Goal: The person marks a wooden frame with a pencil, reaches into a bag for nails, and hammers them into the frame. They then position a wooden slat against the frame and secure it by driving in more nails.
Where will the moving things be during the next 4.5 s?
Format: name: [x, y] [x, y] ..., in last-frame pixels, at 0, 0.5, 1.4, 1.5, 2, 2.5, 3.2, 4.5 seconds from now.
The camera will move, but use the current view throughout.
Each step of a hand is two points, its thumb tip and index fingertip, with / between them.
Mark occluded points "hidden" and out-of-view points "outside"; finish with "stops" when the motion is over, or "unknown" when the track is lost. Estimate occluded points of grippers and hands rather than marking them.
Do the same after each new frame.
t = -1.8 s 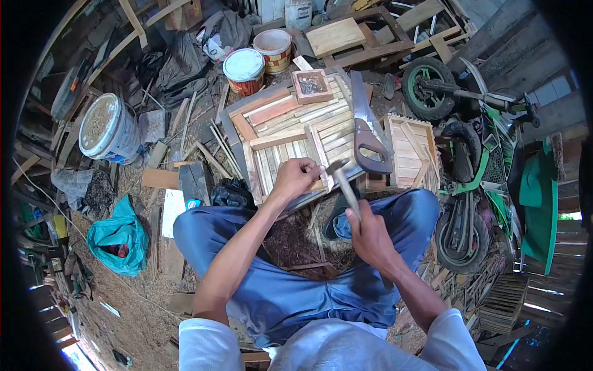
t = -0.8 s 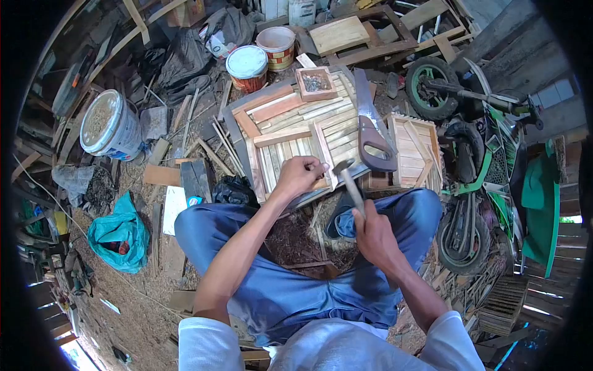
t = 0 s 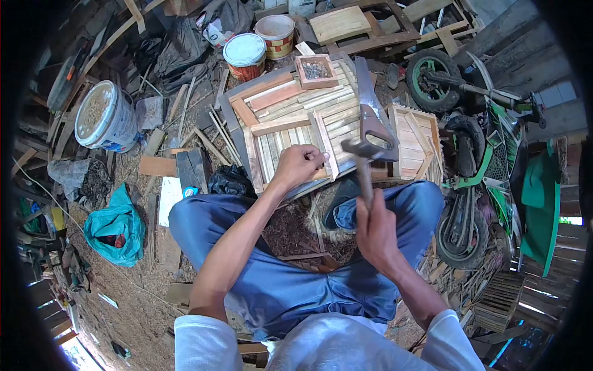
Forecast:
claw hammer with wooden handle: [365, 180] [345, 188] [356, 184] [349, 187] [369, 172] [347, 189] [352, 188] [387, 176]
right hand: [354, 205]/[365, 205] [349, 208]/[358, 208] [352, 204]/[360, 204] [351, 208]/[360, 205] [363, 200]/[372, 199] [349, 211]/[358, 208] [354, 210]/[362, 207] [381, 189]/[384, 194]

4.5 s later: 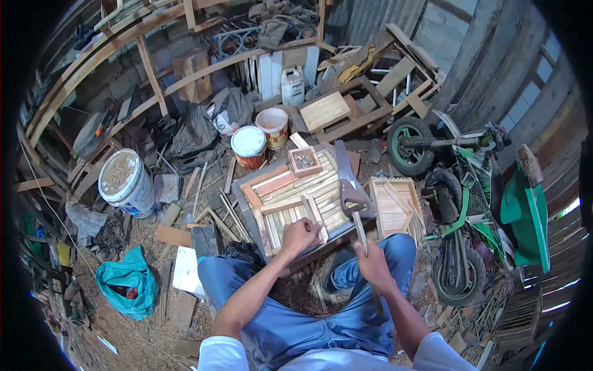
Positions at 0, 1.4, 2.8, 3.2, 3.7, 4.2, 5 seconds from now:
claw hammer with wooden handle: [361, 235] [359, 233] [334, 232] [337, 231] stops
square wooden frame: [289, 225] [290, 191] [292, 217] stops
thin pale wooden slat: [317, 218] [309, 213] [293, 242] stops
left hand: [323, 226]/[310, 231] [297, 230]/[294, 205] [310, 244]/[307, 233] [310, 245]/[307, 235] [310, 244]/[307, 235] [310, 244]/[307, 235] [306, 240]/[305, 230]
right hand: [357, 245]/[362, 248] [351, 234]/[351, 240] [321, 244]/[330, 241] [321, 244]/[331, 241] [323, 243]/[331, 242] [322, 240]/[327, 236] [323, 237]/[331, 236]

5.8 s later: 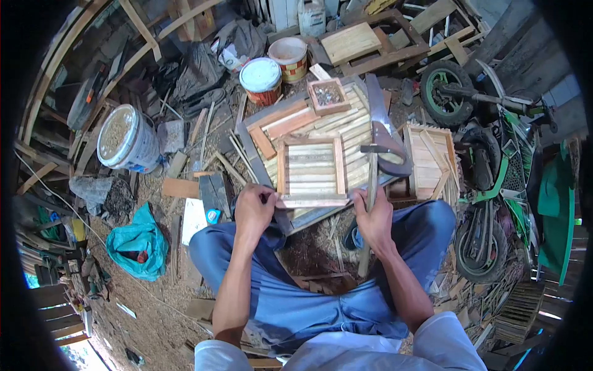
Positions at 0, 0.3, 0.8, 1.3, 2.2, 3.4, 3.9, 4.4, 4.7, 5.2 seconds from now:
claw hammer with wooden handle: [372, 183] [372, 126] [370, 116] [371, 115] [379, 160] [368, 190] [368, 190] [372, 189] [374, 216] [367, 221]
left hand: [275, 194]/[269, 192] [313, 143]/[311, 137] [326, 94]/[324, 90] [321, 87]/[322, 85] [337, 184]/[337, 181] [338, 192]/[338, 188] [339, 192]/[339, 189] [341, 196]/[342, 193] stops
right hand: [356, 195]/[365, 196] [366, 136]/[368, 140] [368, 121]/[370, 123] [369, 121]/[371, 122] [371, 163]/[367, 161] [351, 196]/[360, 195] [348, 196]/[356, 194] [358, 190]/[365, 191] [366, 220]/[368, 217] [367, 239]/[371, 232]

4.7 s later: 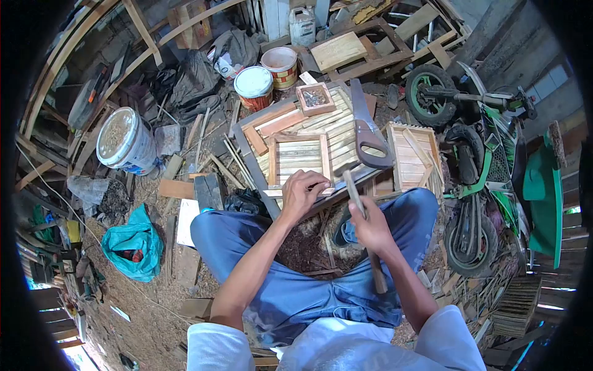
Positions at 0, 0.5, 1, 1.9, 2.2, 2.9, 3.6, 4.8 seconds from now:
right hand: [350, 204]/[351, 202] [351, 219]/[354, 214] [349, 218]/[354, 212] [354, 217]/[356, 211] [352, 223]/[358, 221] [351, 222]/[358, 220] [352, 222]/[360, 220] [363, 214]/[369, 216]

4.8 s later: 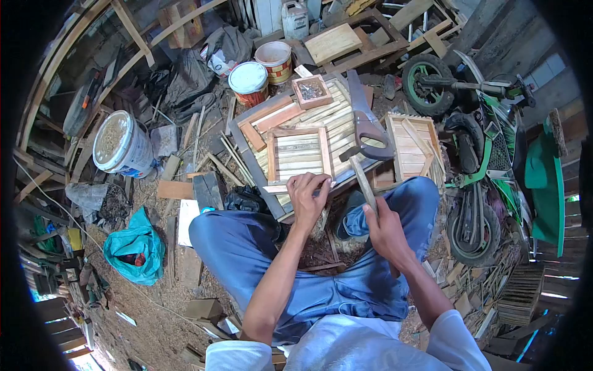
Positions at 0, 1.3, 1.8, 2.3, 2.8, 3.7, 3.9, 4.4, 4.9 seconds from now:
claw hammer with wooden handle: [365, 186] [354, 191] [352, 193] [349, 196] [352, 194] [349, 196] [354, 191] [349, 194] [359, 199]
right hand: [366, 207]/[372, 209] [356, 216]/[365, 215] [358, 216]/[366, 214] [355, 218]/[363, 216] [355, 217]/[363, 215] [355, 218]/[362, 216] [355, 217]/[362, 213] [356, 218]/[364, 218] [363, 222]/[371, 222]

